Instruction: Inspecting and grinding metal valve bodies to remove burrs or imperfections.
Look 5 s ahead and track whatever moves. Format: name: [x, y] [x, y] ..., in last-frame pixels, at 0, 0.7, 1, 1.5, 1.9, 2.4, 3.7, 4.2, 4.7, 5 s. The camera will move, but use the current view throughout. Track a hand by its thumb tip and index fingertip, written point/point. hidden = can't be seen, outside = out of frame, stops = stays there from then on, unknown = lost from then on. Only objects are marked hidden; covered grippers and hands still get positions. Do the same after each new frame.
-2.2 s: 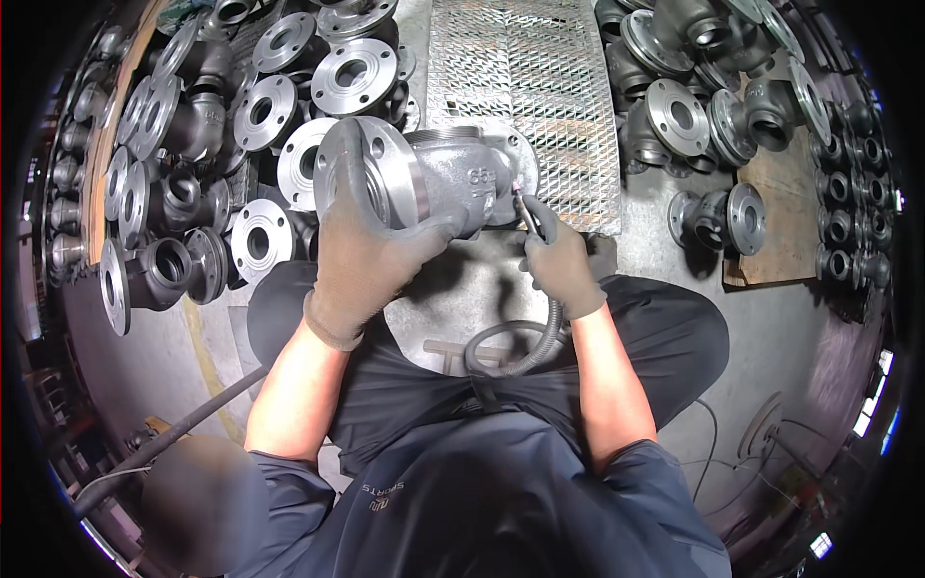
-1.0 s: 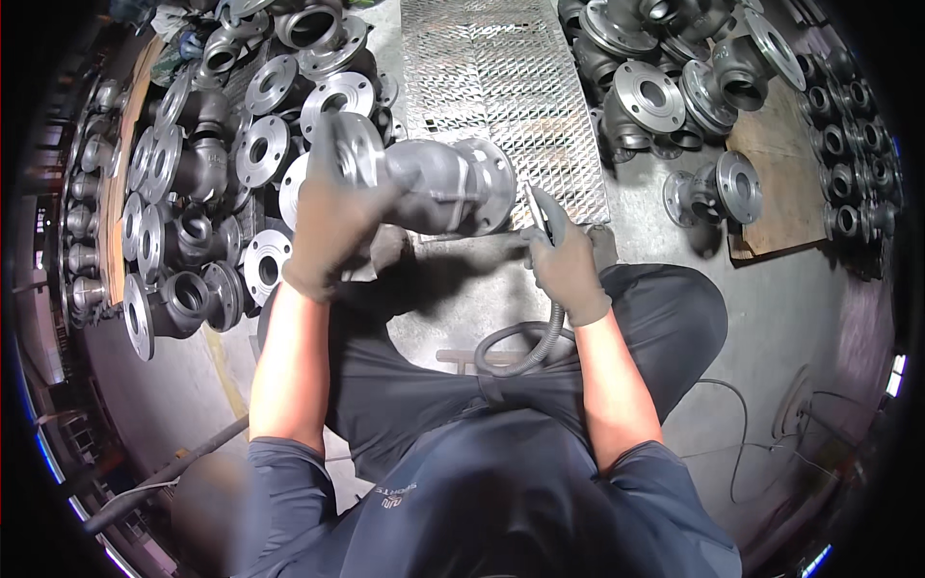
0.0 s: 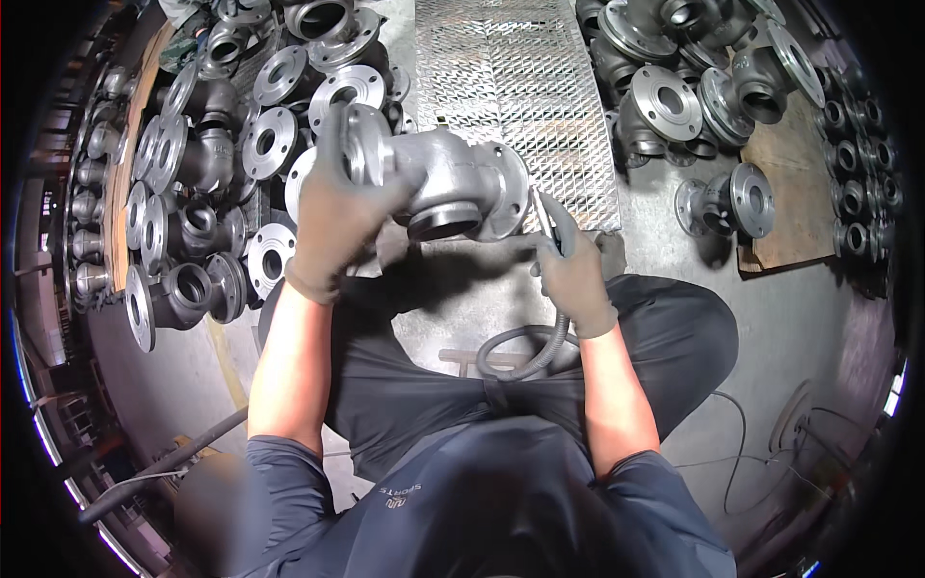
pink-tipped pneumatic die grinder: [546, 221] [529, 218] [508, 221] [500, 213] [503, 212] [498, 209] [469, 222] [460, 218] [451, 220] [449, 222]
left hand: [415, 177]/[345, 110] [387, 180]/[336, 134] [387, 165]/[346, 150] [363, 155]/[328, 149] [371, 157]/[340, 148] [398, 169]/[340, 143] [471, 240]/[376, 132] [462, 235]/[363, 139] [441, 253]/[355, 172] [433, 257]/[361, 182]
right hand: [541, 242]/[545, 200] [530, 241]/[532, 199] [502, 243]/[512, 198] [497, 228]/[505, 189] [499, 227]/[507, 185] [491, 228]/[508, 187] [476, 262]/[471, 204] [472, 251]/[467, 191] [455, 249]/[456, 191] [453, 254]/[457, 195]

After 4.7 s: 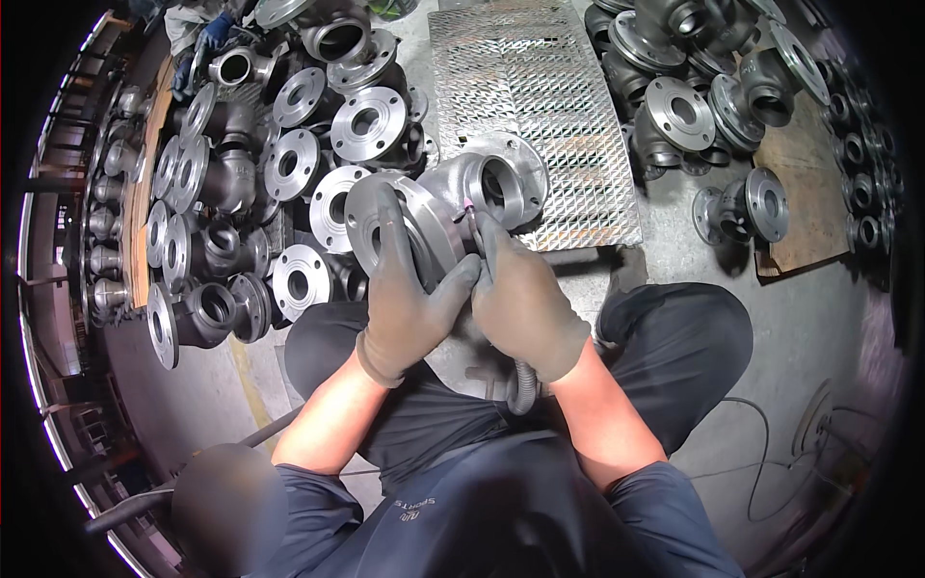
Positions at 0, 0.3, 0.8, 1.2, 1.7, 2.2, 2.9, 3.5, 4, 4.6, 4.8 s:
flanged metal valve body: [448, 199] [445, 204] [444, 207] [445, 205] [446, 202] [446, 203] [446, 199] [440, 199] [457, 193] [529, 173] [541, 166]
pink-tipped pneumatic die grinder: [478, 238] [477, 240] [480, 247] [482, 255] [466, 256] [452, 262] [465, 256] [492, 227] [618, 215] [675, 210] [653, 225]
left hand: [470, 271]/[382, 193] [463, 275]/[389, 203] [464, 277]/[392, 208] [462, 278]/[381, 210] [440, 270]/[373, 207] [434, 266]/[362, 203] [446, 264]/[372, 198] [460, 262]/[372, 195] [429, 254]/[428, 164] [566, 114]/[575, 104] [581, 143]/[589, 134]
right hand: [483, 267]/[482, 210] [482, 272]/[483, 214] [487, 277]/[483, 227] [489, 284]/[485, 236] [477, 295]/[473, 231] [466, 302]/[460, 234] [478, 295]/[470, 229] [505, 259]/[496, 200] [618, 241]/[618, 190] [659, 241]/[669, 200] [644, 248]/[658, 207]

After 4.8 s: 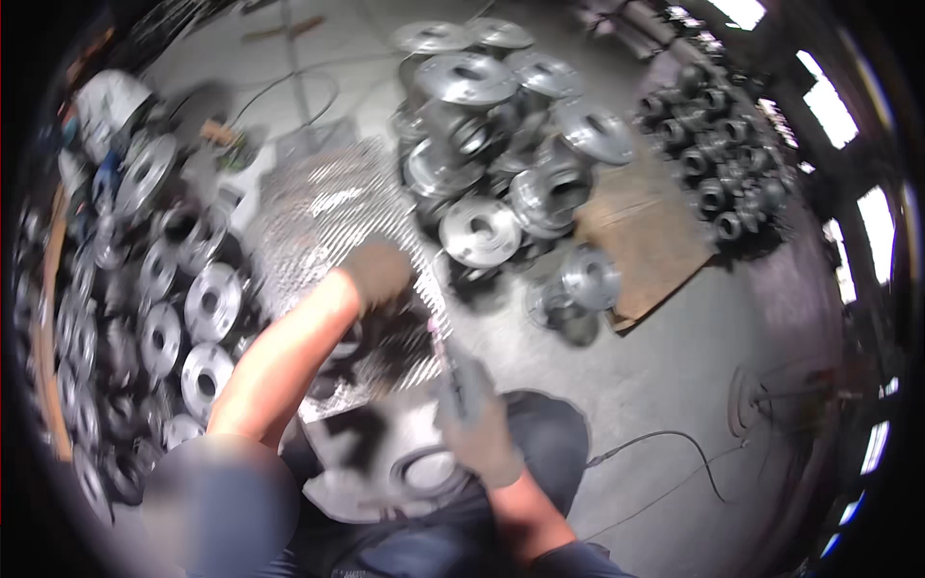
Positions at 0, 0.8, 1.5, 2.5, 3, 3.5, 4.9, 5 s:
flanged metal valve body: [354, 325] [332, 305] [322, 329] [284, 412] [283, 416] [285, 417] [291, 416] [292, 413]
pink-tipped pneumatic die grinder: [447, 364] [428, 361] [403, 382] [358, 423] [337, 445] [309, 431] [363, 377] [362, 373]
left hand: [385, 295]/[393, 284] [298, 356]/[272, 338] [296, 343]/[265, 314] [292, 456]/[230, 411] [307, 460]/[239, 420] [321, 465]/[245, 424] [314, 474]/[232, 431] [315, 474]/[234, 433]
right hand: [443, 386]/[448, 347] [421, 385]/[432, 343] [399, 393]/[405, 354] [377, 447]/[357, 409] [358, 461]/[330, 429] [335, 454]/[319, 416] [372, 391]/[356, 366] [369, 382]/[352, 360]

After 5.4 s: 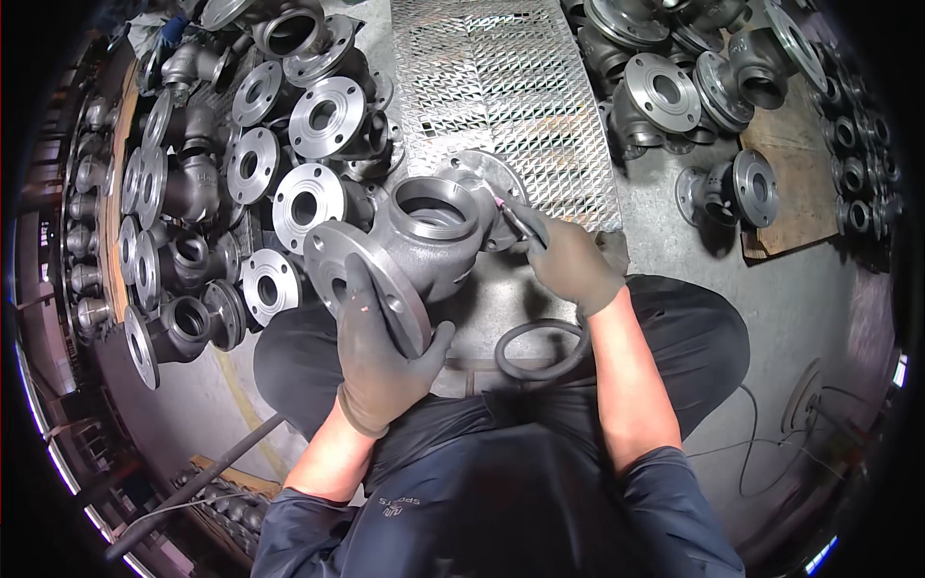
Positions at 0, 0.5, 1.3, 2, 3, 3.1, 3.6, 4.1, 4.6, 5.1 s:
flanged metal valve body: [422, 240] [417, 232] [421, 226] [412, 208] [389, 208] [391, 206] [390, 206] [392, 204] [406, 198] [418, 201]
pink-tipped pneumatic die grinder: [519, 224] [533, 231] [526, 230] [518, 235] [471, 227] [476, 224] [473, 219] [474, 219] [492, 208] [523, 205]
left hand: [439, 326]/[353, 255] [407, 314]/[352, 220] [392, 312]/[318, 214] [380, 215]/[309, 179] [322, 215]/[273, 189] [321, 226]/[294, 192] [317, 219]/[288, 189] [314, 215]/[293, 182] [338, 194]/[311, 179] [393, 269]/[333, 188]
right hand: [531, 238]/[513, 205] [543, 251]/[530, 212] [532, 250]/[526, 212] [520, 255]/[518, 216] [479, 248]/[480, 207] [478, 250]/[478, 209] [479, 242]/[478, 200] [479, 242]/[476, 200] [496, 229]/[492, 187] [523, 229]/[525, 187]

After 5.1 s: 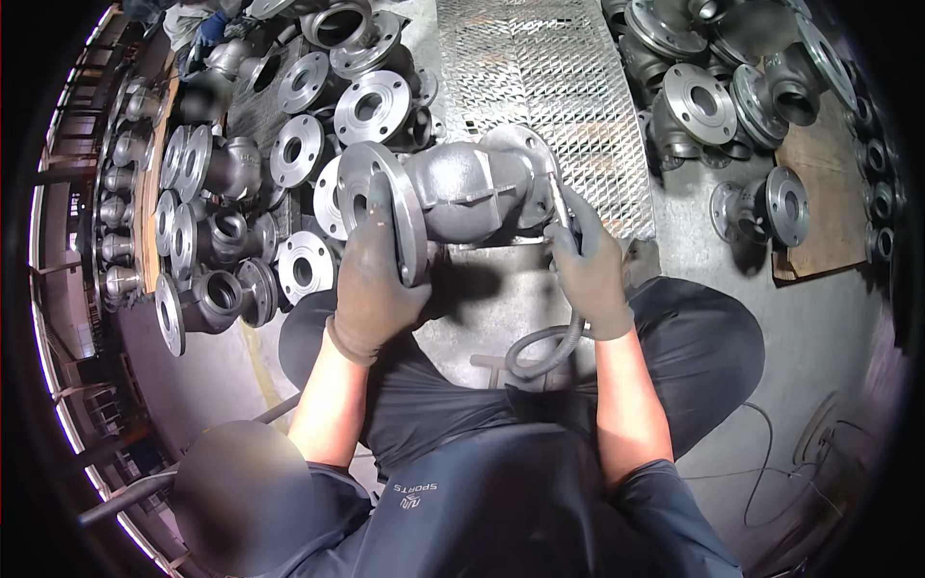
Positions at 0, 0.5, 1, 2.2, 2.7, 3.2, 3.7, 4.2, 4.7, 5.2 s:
flanged metal valve body: [460, 194] [436, 213] [414, 229] [428, 204] [402, 218] [380, 235] [367, 257] [393, 237] [382, 244] [331, 254]
pink-tipped pneumatic die grinder: [561, 207] [510, 229] [539, 223] [567, 207] [594, 198] [579, 223] [578, 234] [580, 230] [575, 237] [587, 226]
left hand: [430, 258]/[379, 175] [417, 270]/[352, 198] [439, 260]/[370, 176] [416, 196]/[351, 175] [420, 197]/[353, 154] [397, 189]/[376, 153] [403, 194]/[389, 156] [396, 180]/[364, 152] [407, 194]/[396, 157] [414, 191]/[367, 153]
right hand: [559, 230]/[563, 189] [523, 255]/[517, 207] [546, 258]/[546, 211] [562, 228]/[562, 197] [598, 224]/[591, 193] [590, 241]/[577, 214] [588, 249]/[573, 225] [584, 239]/[575, 224] [581, 244]/[571, 231] [587, 244]/[585, 229]

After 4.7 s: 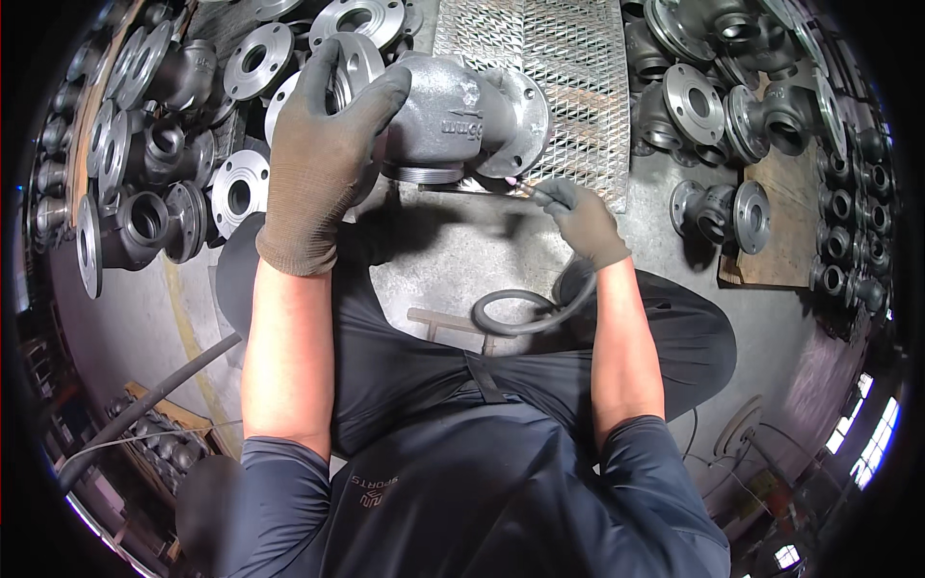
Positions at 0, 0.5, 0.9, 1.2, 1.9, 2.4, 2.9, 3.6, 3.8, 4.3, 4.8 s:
flanged metal valve body: [435, 118] [442, 121] [443, 114] [465, 117] [469, 138] [388, 132] outside outside outside outside outside
pink-tipped pneumatic die grinder: [542, 197] [560, 187] [552, 172] [592, 181] [653, 160] [613, 134] [632, 143] [604, 172] [583, 182] [757, 164] [763, 240]
left hand: [397, 105]/[395, 62] [414, 99]/[354, 55] [415, 186]/[395, 90] [426, 188]/[426, 80] [449, 165]/[478, 53] [354, 58]/outside outside outside outside [638, 117]/[675, 79] [657, 130]/[692, 103]
right hand: [547, 204]/[538, 190] [558, 205]/[556, 190] [549, 192]/[551, 167] [582, 193]/[587, 173] [650, 186]/[653, 153] [614, 155]/[611, 123] [628, 168]/[627, 141] [592, 188]/[598, 164] [580, 202]/[588, 170] [757, 202]/[740, 151] [763, 264]/[759, 221]

